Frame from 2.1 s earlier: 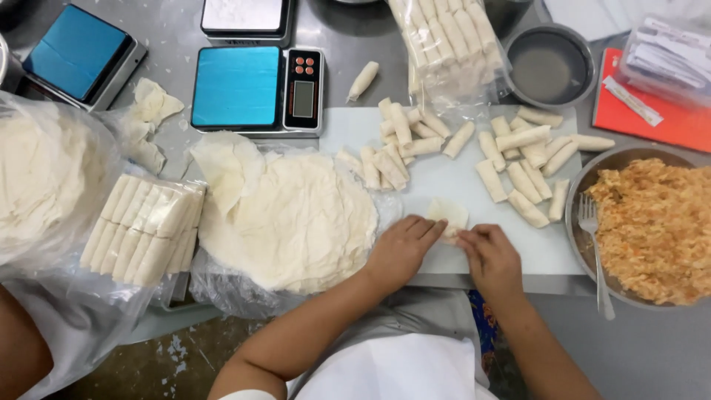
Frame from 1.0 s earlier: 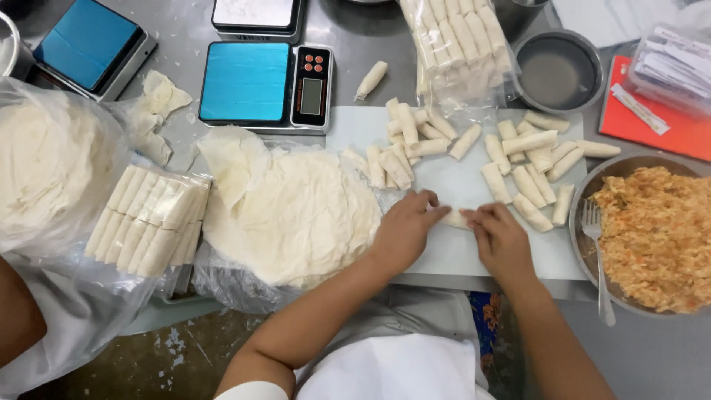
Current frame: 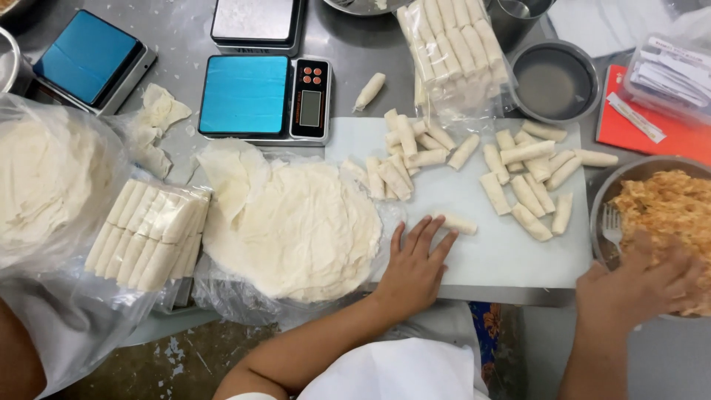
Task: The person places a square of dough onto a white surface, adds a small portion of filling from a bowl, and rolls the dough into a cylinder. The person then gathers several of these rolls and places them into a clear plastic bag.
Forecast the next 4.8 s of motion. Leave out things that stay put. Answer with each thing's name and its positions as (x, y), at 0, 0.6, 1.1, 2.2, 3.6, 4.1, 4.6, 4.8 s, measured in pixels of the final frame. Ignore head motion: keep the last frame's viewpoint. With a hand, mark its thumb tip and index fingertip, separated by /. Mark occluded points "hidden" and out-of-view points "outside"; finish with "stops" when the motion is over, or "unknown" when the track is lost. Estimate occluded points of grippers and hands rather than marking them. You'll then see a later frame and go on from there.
clear plastic bag: hidden hidden hidden (426, 232) (420, 261) stops
bunch of spring rolls: hidden hidden hidden hidden hidden (425, 163) (380, 206) (388, 209)
left hand: (441, 265)/(454, 233) (450, 266)/(454, 238) (441, 255)/(450, 235) (441, 271)/(402, 207) (388, 87)/(376, 68) (422, 179)/(419, 132) (388, 202)/(391, 186) (398, 201)/(397, 182)
right hand: (604, 270)/(637, 238) (569, 38)/(562, 39) (591, 42)/(575, 36) (469, 233)/(448, 231) (418, 133)/(425, 108) (427, 189)/(450, 154) (423, 165)/(427, 154) (423, 204)/(443, 186)

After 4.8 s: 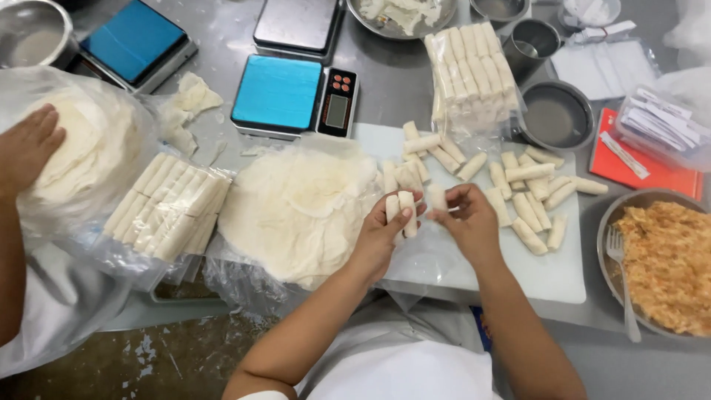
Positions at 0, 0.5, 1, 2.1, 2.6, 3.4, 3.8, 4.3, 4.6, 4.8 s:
clear plastic bag: (422, 262) (422, 262) (422, 262) (422, 262) (435, 261) (462, 238) (444, 236) (475, 225) (507, 231) (515, 264)
bunch of spring rolls: (401, 213) (429, 234) (411, 238) (437, 244) (491, 248) (490, 289) (508, 283) (499, 265) (505, 249) (512, 236)
left hand: (412, 206)/(412, 189) (431, 224)/(438, 209) (434, 238)/(426, 216) (442, 236)/(438, 214) (440, 297)/(435, 253) (456, 284)/(480, 260) (483, 303)/(512, 278) (480, 300)/(513, 284) (497, 321)/(529, 316) (503, 359)/(542, 358)
right hand: (433, 213)/(452, 198) (432, 249)/(453, 220) (465, 232)/(468, 213) (459, 249)/(473, 229) (480, 271)/(511, 227) (492, 307)/(499, 262) (498, 302)/(523, 264) (491, 290)/(522, 255) (504, 275)/(528, 247) (493, 255)/(549, 225)

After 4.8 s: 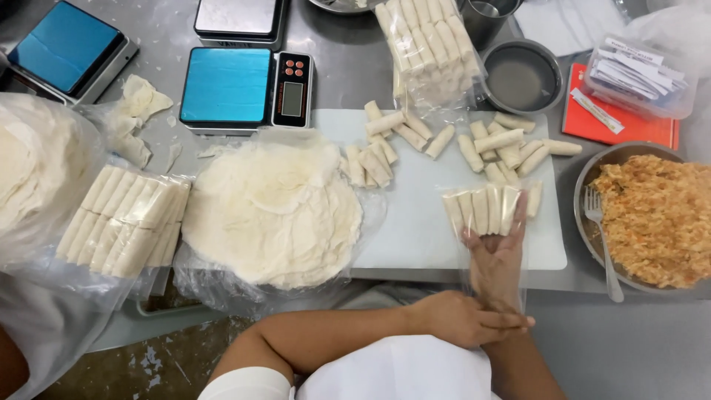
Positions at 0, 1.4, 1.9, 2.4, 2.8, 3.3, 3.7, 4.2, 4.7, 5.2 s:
clear plastic bag: (489, 239) (450, 243) (459, 254) (461, 261) (459, 262) (453, 254) (430, 236) stops
bunch of spring rolls: (482, 211) (429, 244) (436, 255) (438, 258) (438, 258) (434, 248) (412, 239) stops
left hand: (488, 335)/(524, 330) (401, 210)/(435, 207) (411, 218)/(444, 214) (415, 219)/(448, 215) (415, 218)/(457, 222) (411, 212)/(438, 229) (368, 191)/(383, 181) (409, 179)/(419, 160) (413, 196)/(408, 168) (411, 186)/(412, 168)
right hand: (465, 232)/(520, 195) (490, 258)/(492, 245) (512, 252)/(501, 236) (492, 259)/(487, 241) (483, 262)/(489, 242) (464, 270)/(463, 227) (501, 162)/(499, 137) (418, 215)/(438, 186) (425, 212)/(428, 197) (431, 202)/(442, 178)

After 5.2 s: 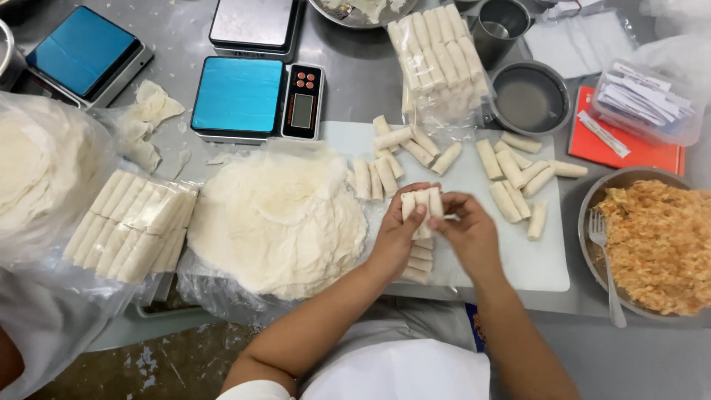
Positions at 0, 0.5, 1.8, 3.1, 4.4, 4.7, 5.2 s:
clear plastic bag: (435, 261) (435, 261) (435, 261) (435, 261) (451, 228) (451, 236) (447, 237)
bunch of spring rolls: (419, 260) (419, 260) (419, 260) (419, 260) (433, 209) (434, 215) (432, 215)
bunch of spring rolls: (422, 209) (428, 216) (439, 226) (441, 235) (510, 280) (479, 325) (481, 288)
left hand: (418, 201)/(420, 183) (443, 219)/(431, 186) (436, 223)/(428, 187) (426, 230)/(424, 203) (468, 279)/(470, 278) (463, 289)/(470, 286) (461, 304)/(459, 307)
right hand: (437, 217)/(449, 194) (488, 211)/(499, 206) (468, 234)/(476, 214) (437, 254)/(485, 220) (489, 303)/(525, 265) (485, 351)/(483, 292) (466, 319)/(493, 280)

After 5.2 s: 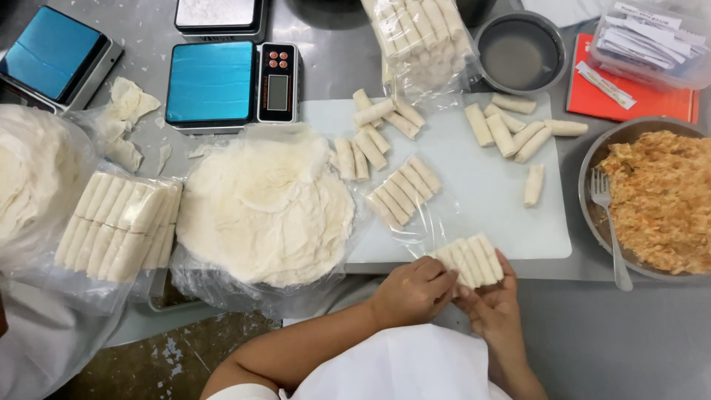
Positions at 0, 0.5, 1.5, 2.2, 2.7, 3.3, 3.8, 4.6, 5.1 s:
clear plastic bag: (420, 213) (424, 228) (432, 206) stops
bunch of spring rolls: (404, 191) (412, 206) (419, 177) stops
bunch of spring rolls: (470, 262) (436, 247) (440, 219) stops
bunch of spring rolls: hidden hidden (416, 200) (404, 193) (411, 184) (411, 185) (396, 182) (404, 219) (404, 207)
left hand: (448, 280)/(446, 283) (455, 297)/(465, 291) (411, 195)/(412, 165) (400, 177)/(414, 159) (399, 170)/(411, 156) (415, 178)/(410, 155) (414, 176)/(399, 152) (420, 224)/(398, 191) (421, 216)/(401, 180)
right hand: (458, 294)/(486, 253) (448, 271)/(464, 229) (466, 214)/(485, 179) (482, 142)/(504, 132) (448, 153)/(455, 146) (424, 197)/(430, 166) (494, 133)/(497, 121) (510, 64)/(511, 65) outside/(554, 5)

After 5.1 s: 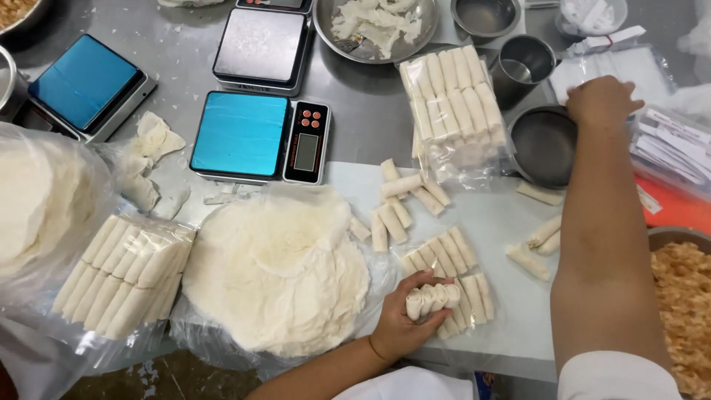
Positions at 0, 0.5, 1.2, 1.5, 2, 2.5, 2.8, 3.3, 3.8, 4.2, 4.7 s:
bunch of spring rolls: (432, 299) (433, 298) (399, 290) (369, 288) (387, 304) (388, 288) (397, 289) (425, 305) (627, 347) (574, 382) (530, 345)
clear plastic bag: hidden (590, 79) (518, 336) (453, 294) (493, 349) (493, 349) (493, 349) (493, 349) (494, 315) (523, 336) (464, 326)
left hand: (449, 309)/(432, 270) (449, 311)/(435, 273) (419, 295)/(389, 258) (382, 287)/(352, 250) (401, 301)/(376, 257) (398, 286)/(378, 253) (411, 289)/(386, 250) (435, 311)/(419, 274) (467, 339)/(489, 335) (491, 337)/(502, 325) (479, 346)/(519, 321)
right hand: (576, 85)/(591, 93) (576, 105)/(575, 104) (503, 230)/(481, 223) (461, 228)/(473, 201) (523, 263)/(516, 259) (534, 203)/(552, 193) (486, 269)/(496, 242) (449, 327)/(472, 292) (612, 368)/(668, 332) outside/(603, 361) (526, 371)/(556, 329)

